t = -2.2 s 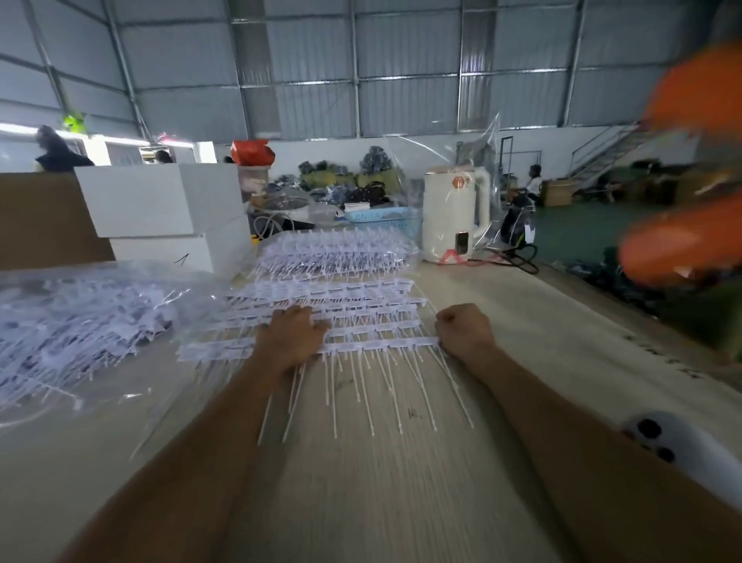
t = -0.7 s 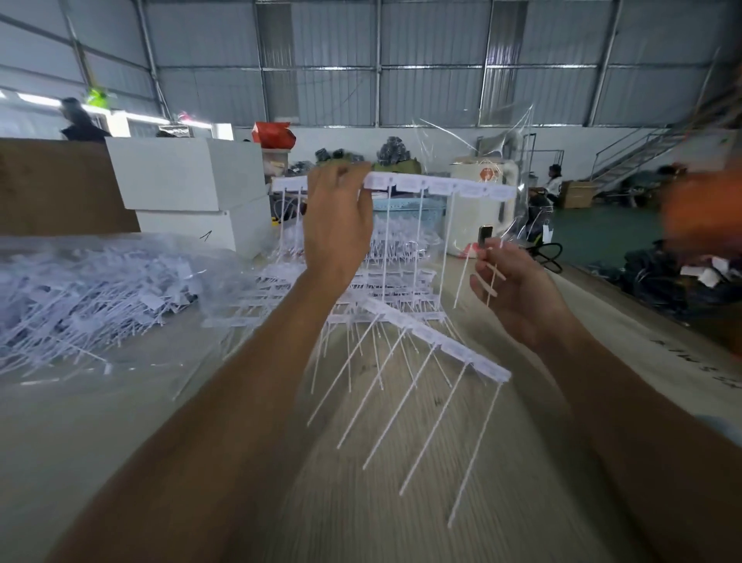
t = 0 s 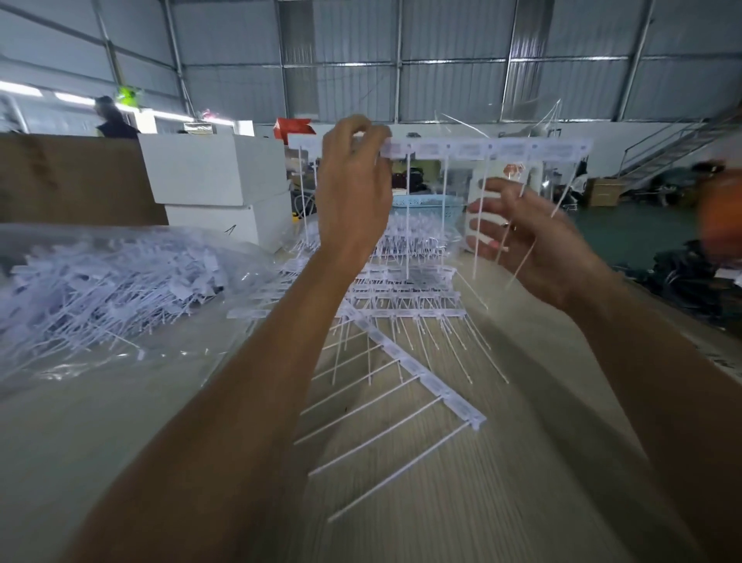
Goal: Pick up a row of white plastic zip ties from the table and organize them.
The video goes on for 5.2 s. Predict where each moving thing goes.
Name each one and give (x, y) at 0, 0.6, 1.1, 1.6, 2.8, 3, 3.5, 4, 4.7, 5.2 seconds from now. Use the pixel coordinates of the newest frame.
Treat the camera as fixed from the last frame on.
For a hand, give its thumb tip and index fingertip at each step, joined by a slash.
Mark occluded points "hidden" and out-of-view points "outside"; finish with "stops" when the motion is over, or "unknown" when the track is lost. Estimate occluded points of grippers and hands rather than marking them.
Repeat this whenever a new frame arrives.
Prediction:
row of white plastic zip ties: (435, 163) (407, 227) (405, 226) (413, 241) (408, 249) (409, 245) (417, 238) (414, 243) (416, 232) (410, 222)
left hand: (372, 160)/(384, 138) (381, 237)/(394, 225) (433, 220)/(443, 198) (422, 231)/(415, 250) (403, 239)/(400, 252) (403, 236)/(397, 250) (429, 235)/(415, 243) (413, 232)/(426, 242) (412, 213)/(403, 237) (403, 204)/(398, 225)
right hand: (500, 196)/(480, 190) (483, 225)/(478, 240) (460, 232)/(455, 243) (454, 222)/(448, 232) (429, 251)/(428, 248) (428, 246)/(430, 244) (444, 228)/(437, 229) (453, 216)/(432, 222) (449, 222)/(444, 215) (436, 221)/(440, 208)

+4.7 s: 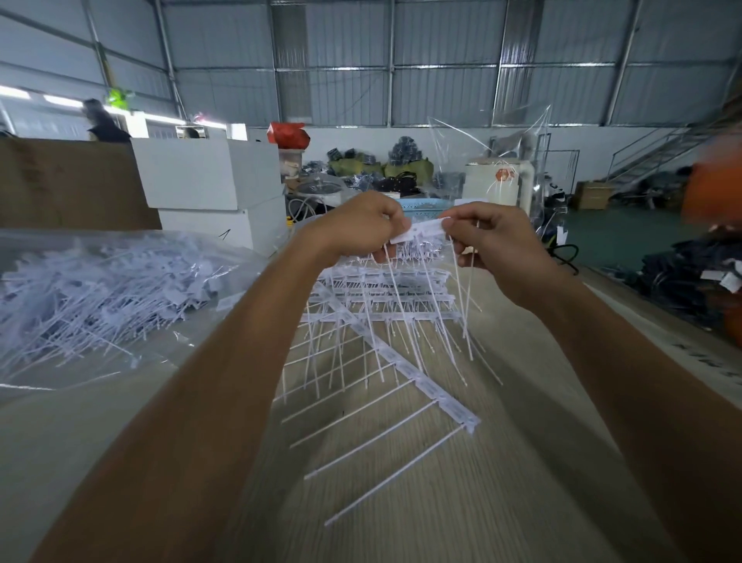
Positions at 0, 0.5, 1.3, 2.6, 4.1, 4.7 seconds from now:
row of white plastic zip ties: (412, 237) (406, 228) (403, 229) (425, 223) (405, 212) (403, 221)
bunch of loose white zip ties: hidden (464, 194) (458, 191) (466, 202) (448, 180) (425, 210)
left hand: (407, 219)/(398, 242) (398, 210)/(393, 230) (395, 217)/(393, 228) (419, 203)/(418, 223) (395, 205)/(391, 208) (410, 201)/(390, 218)
right hand: (444, 227)/(438, 221) (431, 226)/(435, 213) (436, 223)/(437, 216) (453, 199)/(449, 235) (421, 204)/(434, 206) (422, 213)/(426, 213)

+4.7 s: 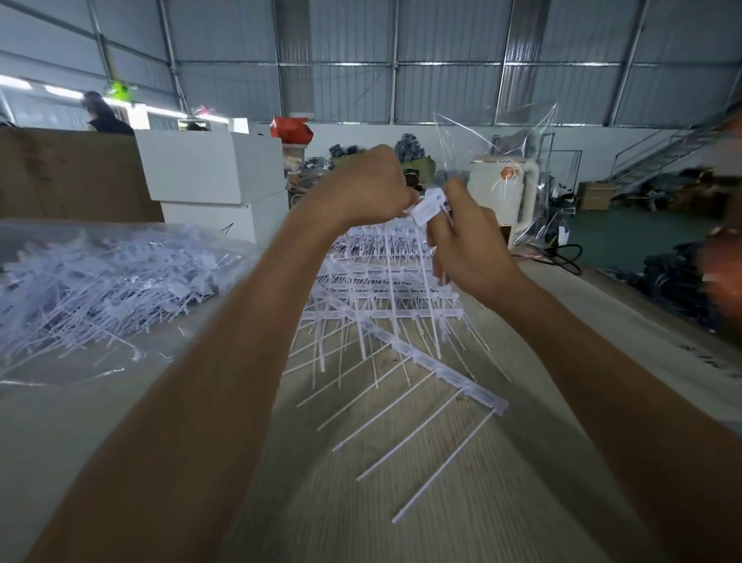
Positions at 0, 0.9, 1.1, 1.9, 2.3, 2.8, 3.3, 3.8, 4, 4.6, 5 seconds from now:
row of white plastic zip ties: (412, 216) (412, 220) (413, 217) (403, 223) (410, 221) (414, 197) (426, 188) (424, 201) (426, 204) (425, 204) (420, 194)
bunch of loose white zip ties: (434, 205) (445, 212) (448, 204) (486, 193) (486, 201) (485, 197) (416, 272) (491, 196) (515, 186) (506, 183) (509, 179)
left hand: (419, 195)/(398, 213) (420, 198)/(392, 223) (418, 199)/(392, 225) (419, 197)/(405, 222) (415, 205)/(423, 204) (423, 161)/(398, 194) (456, 150)/(441, 190) (419, 187)/(435, 201) (422, 194)/(431, 195) (430, 183)/(417, 194) (417, 169)/(408, 196)
right hand: (431, 208)/(435, 209) (438, 213)/(428, 218) (428, 205)/(422, 191) (438, 197)/(440, 177) (423, 206)/(438, 231) (431, 194)/(438, 211) (411, 256)/(402, 250) (476, 203)/(462, 199) (483, 165)/(454, 206) (450, 182)/(461, 203) (450, 182)/(451, 197)

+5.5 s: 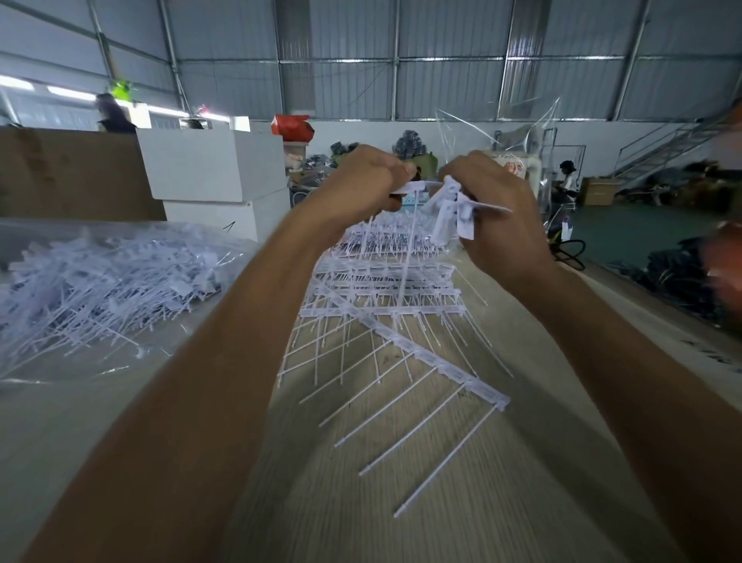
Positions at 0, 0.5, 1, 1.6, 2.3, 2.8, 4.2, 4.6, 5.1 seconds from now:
row of white plastic zip ties: (412, 192) (421, 186) (424, 214) (426, 210) (425, 194) (415, 201) (403, 235) (423, 213) (418, 214)
bunch of loose white zip ties: (457, 209) (499, 187) (491, 183) (505, 184) (509, 170) (496, 184) (435, 232) (483, 192) (490, 187)
left hand: (411, 168)/(407, 194) (419, 161)/(404, 191) (444, 190)/(422, 221) (436, 188)/(411, 218) (427, 166)/(405, 200) (413, 172)/(398, 207) (427, 190)/(397, 212) (424, 193)/(403, 217) (424, 190)/(419, 212)
right hand: (454, 200)/(451, 201) (439, 181)/(445, 211) (463, 177)/(460, 188) (453, 172)/(455, 208) (451, 188)/(459, 198) (438, 203)/(447, 193) (426, 255)/(438, 263) (441, 205)/(438, 217) (430, 195)/(438, 215)

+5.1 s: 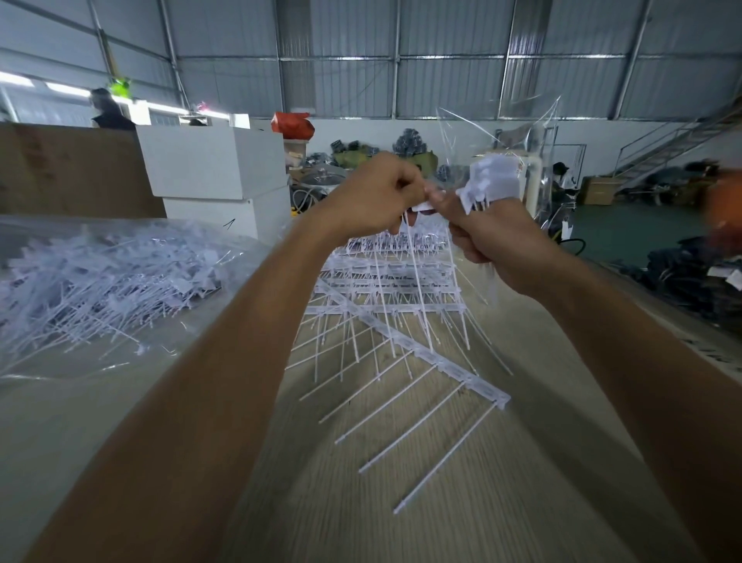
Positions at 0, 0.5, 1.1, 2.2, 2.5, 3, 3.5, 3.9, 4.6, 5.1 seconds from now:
row of white plastic zip ties: (420, 211) (419, 198) (405, 196) (422, 198) (425, 202) (419, 204) (402, 209) (392, 210) (405, 223) (415, 227)
bunch of loose white zip ties: (492, 185) (495, 183) (468, 204) (512, 171) (508, 171) (500, 177) (460, 199) (449, 223) (453, 210) (460, 215)
left hand: (425, 188)/(420, 210) (420, 163)/(396, 200) (417, 178)/(393, 198) (420, 200)/(434, 195) (425, 202)/(425, 201) (430, 190)/(413, 194) (410, 194)/(408, 204) (414, 199)/(409, 206) (422, 210)/(409, 214) (411, 209)/(414, 209)
right hand: (432, 192)/(440, 212) (442, 194)/(441, 201) (458, 216)/(445, 191) (486, 187)/(479, 201) (460, 171)/(463, 181) (442, 189)/(453, 199) (451, 214)/(446, 218) (443, 215)/(440, 214) (451, 228)/(441, 239) (461, 234)/(446, 249)

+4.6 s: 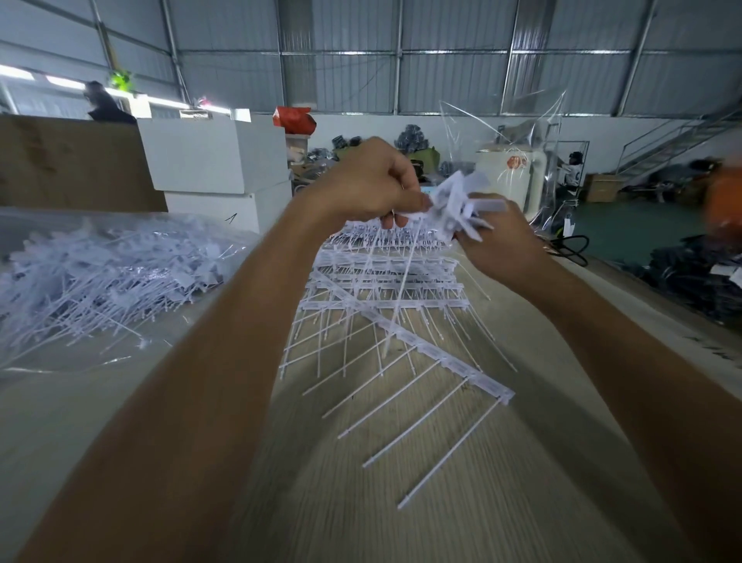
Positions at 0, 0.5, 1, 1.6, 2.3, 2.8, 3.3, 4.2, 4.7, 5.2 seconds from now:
row of white plastic zip ties: (408, 218) (419, 222) (432, 211) (409, 198) (402, 212) (409, 213) (425, 201) hidden hidden hidden
bunch of loose white zip ties: (457, 205) (464, 211) (487, 190) (449, 203) (433, 231) (447, 199) (470, 179) (513, 180) (515, 191) (490, 206)
left hand: (426, 205)/(413, 209) (414, 204)/(417, 204) (428, 207)/(426, 197) (407, 186)/(415, 171) (397, 204)/(409, 197) (414, 198)/(420, 192) (425, 175)/(427, 168) (477, 194)/(458, 236) (492, 204)/(488, 242) (468, 194)/(472, 225)
right hand: (455, 224)/(445, 235) (465, 230)/(450, 245) (462, 205)/(441, 222) (447, 214)/(444, 225) (446, 230)/(438, 219) (449, 212)/(450, 227) (428, 193)/(425, 204) (494, 147)/(458, 163) (494, 164)/(466, 173) (471, 167)/(424, 215)

